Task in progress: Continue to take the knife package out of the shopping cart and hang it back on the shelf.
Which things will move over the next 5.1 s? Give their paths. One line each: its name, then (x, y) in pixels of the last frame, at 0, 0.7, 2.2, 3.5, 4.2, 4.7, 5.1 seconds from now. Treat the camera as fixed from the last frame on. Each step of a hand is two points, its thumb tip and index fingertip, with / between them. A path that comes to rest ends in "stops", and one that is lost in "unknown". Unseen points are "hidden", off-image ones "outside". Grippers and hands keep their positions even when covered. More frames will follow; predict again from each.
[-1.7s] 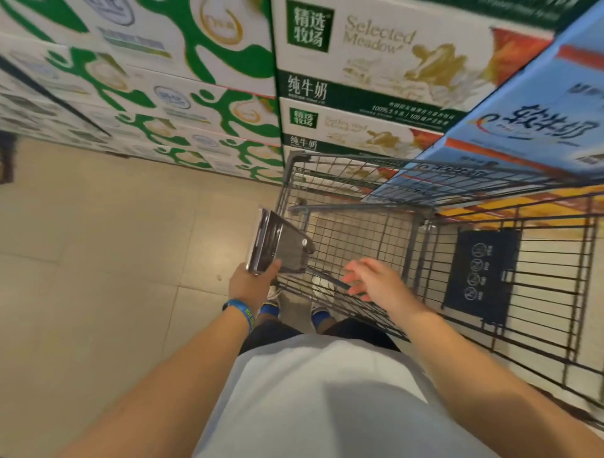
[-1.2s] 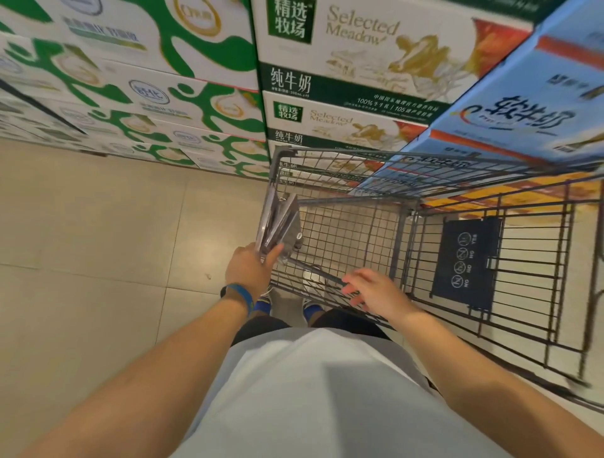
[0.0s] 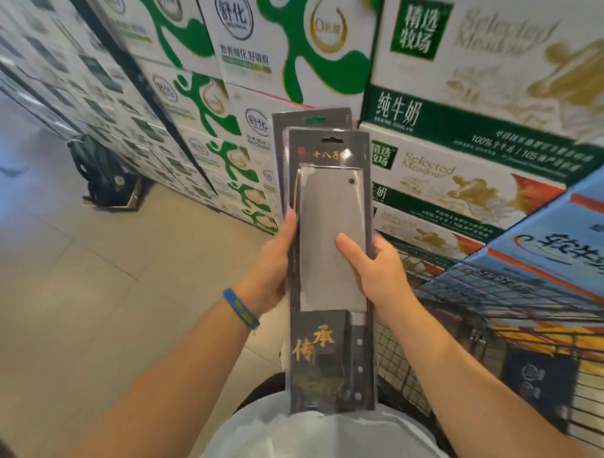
black-handled cleaver package: (329, 272) (363, 262) hidden hidden hidden hidden hidden
black-handled cleaver package: (284, 236) (320, 216) hidden hidden hidden hidden hidden
left hand: (299, 217)/(327, 228) (329, 223)/(312, 243) unknown
right hand: (338, 238)/(344, 229) (372, 271)/(397, 255) unknown

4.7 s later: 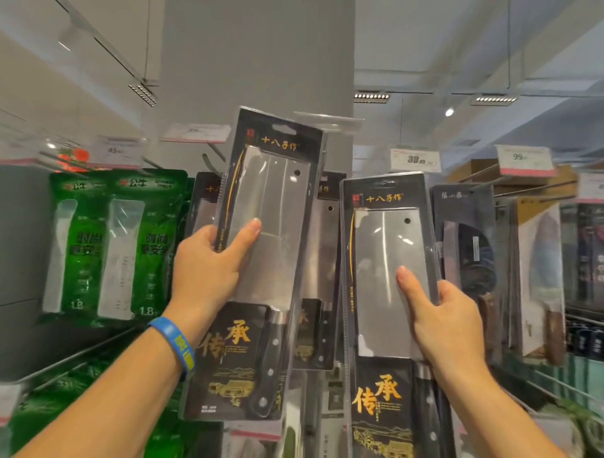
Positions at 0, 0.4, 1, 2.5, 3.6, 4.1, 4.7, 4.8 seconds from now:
black-handled cleaver package: (396, 326) (352, 298) (341, 318) (344, 349) (333, 335) (324, 319) (309, 318) (312, 309)
black-handled cleaver package: (257, 264) (237, 249) (262, 257) (256, 269) (216, 298) (206, 272) (213, 258) (213, 259)
clear price tag holder marked 79: (327, 122) (328, 109) hidden hidden (310, 139) (309, 129) (317, 108) (318, 107)
left hand: (254, 221)/(232, 256) (239, 194)/(210, 227) (269, 192)/(250, 202) (261, 193)/(248, 221) (220, 246)/(191, 273) (216, 205)/(184, 241) (220, 189)/(194, 227) (221, 191)/(194, 227)
right hand: (404, 268)/(429, 314) (361, 238)/(397, 277) (341, 231)/(371, 272) (323, 260)/(366, 288) (363, 258)/(395, 300) (351, 249)/(383, 291) (333, 245)/(368, 285) (339, 241)/(373, 283)

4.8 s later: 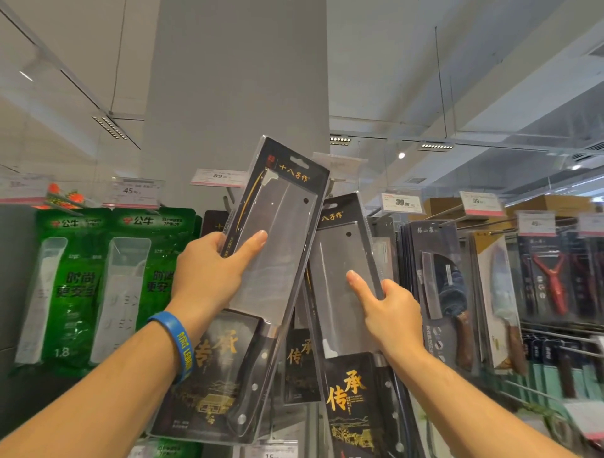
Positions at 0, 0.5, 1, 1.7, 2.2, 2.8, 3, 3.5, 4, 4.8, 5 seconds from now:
black-handled cleaver package: (354, 330) (346, 337) (351, 328) (350, 323) (341, 327) (319, 315) (300, 315) stops
black-handled cleaver package: (250, 293) (245, 294) (246, 290) (257, 294) (244, 298) (244, 320) (262, 328) (332, 351) (370, 335) (350, 335) (356, 332)
clear price tag holder marked 79: (340, 164) (339, 168) (339, 167) (341, 166) (341, 175) (332, 190) (332, 190) (332, 190) (339, 189) (343, 172) (343, 172)
left hand: (260, 231)/(229, 263) (255, 235)/(223, 263) (256, 233)/(221, 262) (267, 238)/(235, 270) (254, 240)/(231, 267) (256, 265)/(227, 284) (269, 273)/(230, 307) (324, 304)/(319, 327) (324, 200)/(330, 180) (336, 164)/(326, 167) (336, 165)/(326, 166)
right hand: (353, 272)/(383, 307) (348, 279)/(375, 314) (359, 269)/(378, 307) (345, 263)/(366, 295) (345, 260)/(351, 282) (326, 278)/(348, 292) (336, 269)/(336, 281) (338, 337)/(340, 336) (377, 323)/(376, 321) (355, 298)/(353, 315) (368, 295)/(358, 314)

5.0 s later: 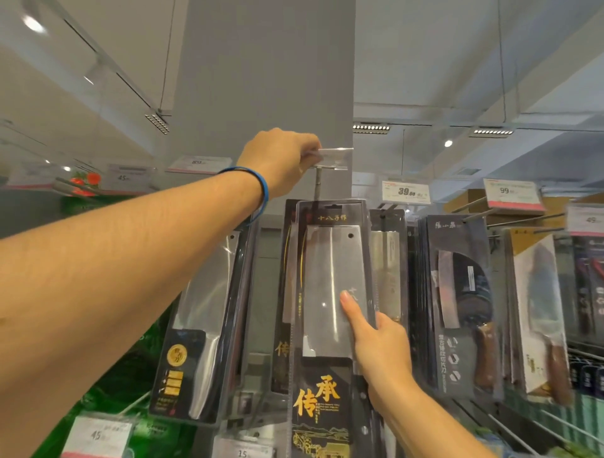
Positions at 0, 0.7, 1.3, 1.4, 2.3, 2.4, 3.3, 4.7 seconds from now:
black-handled cleaver package: (335, 335) (329, 321) (336, 322) (334, 322) (329, 321) (326, 321) (320, 318) (316, 311)
clear price tag holder marked 79: (327, 156) (329, 153) (329, 154) (327, 153) (331, 153) (331, 153) (329, 156) (326, 179)
left hand: (319, 147)/(313, 149) (321, 144)/(309, 148) (321, 145)/(308, 151) (321, 145)/(307, 151) (323, 148)/(306, 156) (322, 148)/(305, 157) (321, 149)/(306, 157) (306, 192)/(317, 172)
right hand: (346, 295)/(346, 315) (338, 278)/(360, 306) (346, 275)/(358, 308) (350, 273)/(361, 311) (342, 278)/(376, 315) (340, 277)/(373, 313) (337, 265)/(365, 303) (322, 284)/(340, 300)

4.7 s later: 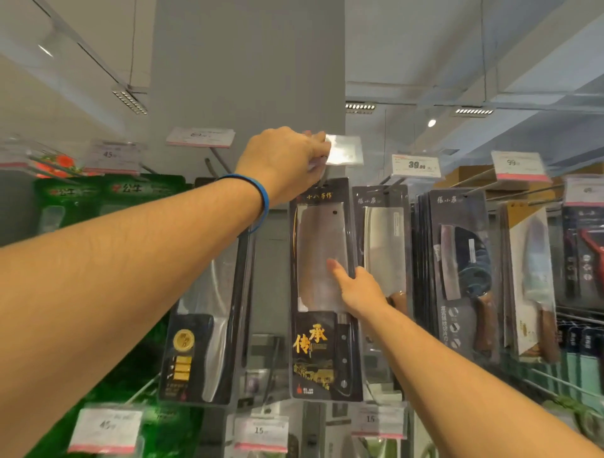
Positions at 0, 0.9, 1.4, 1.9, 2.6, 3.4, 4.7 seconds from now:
black-handled cleaver package: (325, 288) (319, 264) stops
steel-handled cleaver package: (206, 302) (206, 302) (213, 288) (221, 281) (222, 265) (235, 259) (226, 260)
left hand: (318, 164)/(328, 143) (193, 249)/(178, 227) (214, 224)/(185, 212) (242, 222)/(217, 217) (193, 183)/(210, 207) (267, 234)/(214, 162) (251, 244)/(206, 177)
right hand: (331, 261)/(346, 276) (245, 242)/(251, 238) (241, 218)/(257, 207) (232, 228)/(253, 191) (259, 216)/(262, 195) (240, 214)/(243, 200) (245, 206)/(247, 203)

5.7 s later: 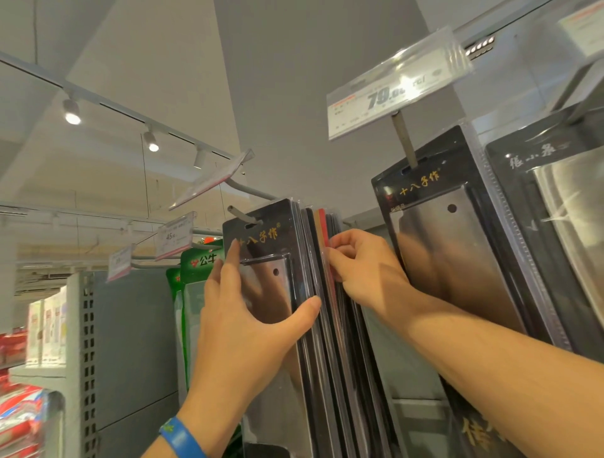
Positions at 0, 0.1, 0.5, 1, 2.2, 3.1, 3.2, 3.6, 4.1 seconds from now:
steel-handled cleaver package: (274, 354) (273, 351) (276, 353) (273, 358) (277, 372) (281, 365) stops
red-edged knife package: (343, 335) (342, 330) (344, 343) (344, 343) (358, 358) (357, 351) stops
left hand: (323, 309)/(243, 230) (322, 306)/(240, 231) (322, 310)/(236, 233) (322, 310)/(237, 234) (323, 304)/(239, 237) (328, 302)/(253, 237) (324, 302)/(248, 240) (323, 298)/(247, 238) (333, 298)/(245, 240)
right hand: (321, 246)/(323, 246) (319, 243)/(320, 243) (336, 230)/(328, 247) (325, 249)/(339, 240) (325, 249)/(327, 233) (325, 260)/(311, 266) (340, 255)/(328, 268) (346, 256)/(338, 259) (326, 249)/(322, 249)

